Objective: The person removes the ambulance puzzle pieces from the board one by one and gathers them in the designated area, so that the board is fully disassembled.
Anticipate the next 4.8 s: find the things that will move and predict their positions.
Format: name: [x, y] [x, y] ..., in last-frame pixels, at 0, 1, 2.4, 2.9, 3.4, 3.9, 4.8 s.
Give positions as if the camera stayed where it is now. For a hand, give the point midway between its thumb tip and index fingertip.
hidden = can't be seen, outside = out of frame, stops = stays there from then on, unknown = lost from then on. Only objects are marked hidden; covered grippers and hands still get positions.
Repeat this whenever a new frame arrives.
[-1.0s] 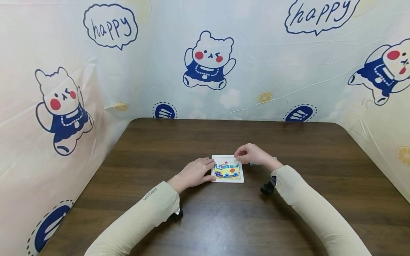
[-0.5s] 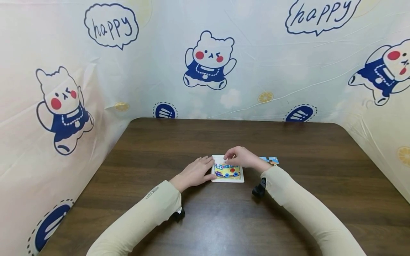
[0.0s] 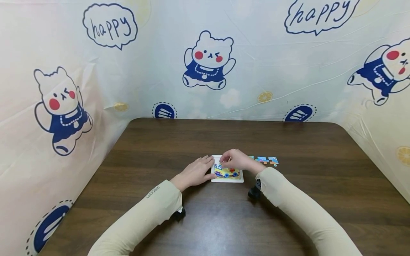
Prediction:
puzzle piece with ambulance windshield: [218, 168] [218, 168] [218, 167] [219, 167] [221, 163] [228, 161] [238, 161]
right hand: [215, 166] [214, 167] [215, 165] [216, 164] [219, 161] [226, 159] [237, 158]

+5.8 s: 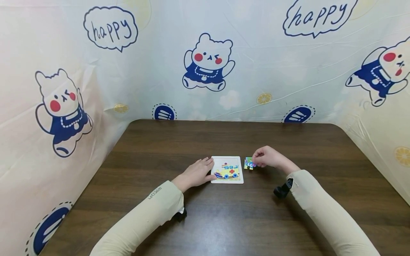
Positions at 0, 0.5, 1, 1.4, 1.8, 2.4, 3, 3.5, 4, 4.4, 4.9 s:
right hand: [248, 162] [250, 164] [250, 166] [250, 166] [250, 166] [249, 166] [246, 163] [240, 162] [234, 163] [230, 164] [226, 166]

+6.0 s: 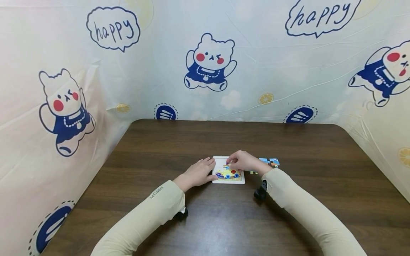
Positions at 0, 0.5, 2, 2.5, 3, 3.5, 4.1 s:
yellow puzzle piece with siren and window: [228, 169] [228, 169] [228, 168] [229, 165] [232, 164] [237, 163] [243, 163]
right hand: [222, 167] [223, 167] [223, 163] [224, 162] [228, 160] [233, 160] [240, 158]

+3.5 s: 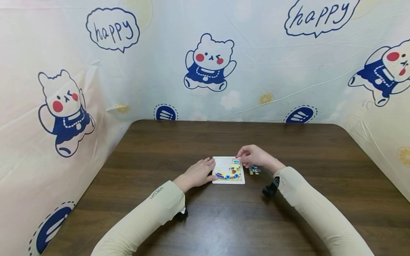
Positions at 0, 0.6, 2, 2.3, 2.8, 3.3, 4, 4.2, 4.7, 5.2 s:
yellow puzzle piece with siren and window: [236, 164] [243, 163] [263, 166] [266, 169] stops
right hand: [233, 160] [240, 158] [261, 160] [263, 163] [264, 165] [264, 165] [262, 164] [260, 162] [252, 159] [242, 161]

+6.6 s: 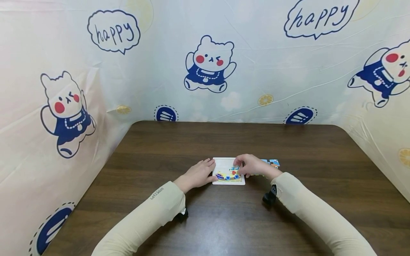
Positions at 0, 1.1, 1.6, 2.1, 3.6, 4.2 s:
puzzle piece with red cross: [236, 170] [236, 169] [236, 169] [236, 170] [250, 164] [259, 164]
right hand: [230, 171] [230, 169] [233, 168] [234, 167] [248, 161] [257, 161]

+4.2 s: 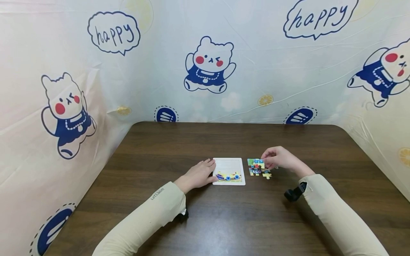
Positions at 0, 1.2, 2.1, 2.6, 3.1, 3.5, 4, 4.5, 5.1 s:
puzzle piece with red cross: [259, 164] [275, 167] [278, 172] [278, 172] [278, 174] [278, 174] [278, 174] [278, 174] hidden
right hand: [257, 161] [273, 165] [275, 169] [275, 169] [268, 164] [261, 163] [250, 166] [241, 169] [231, 170]

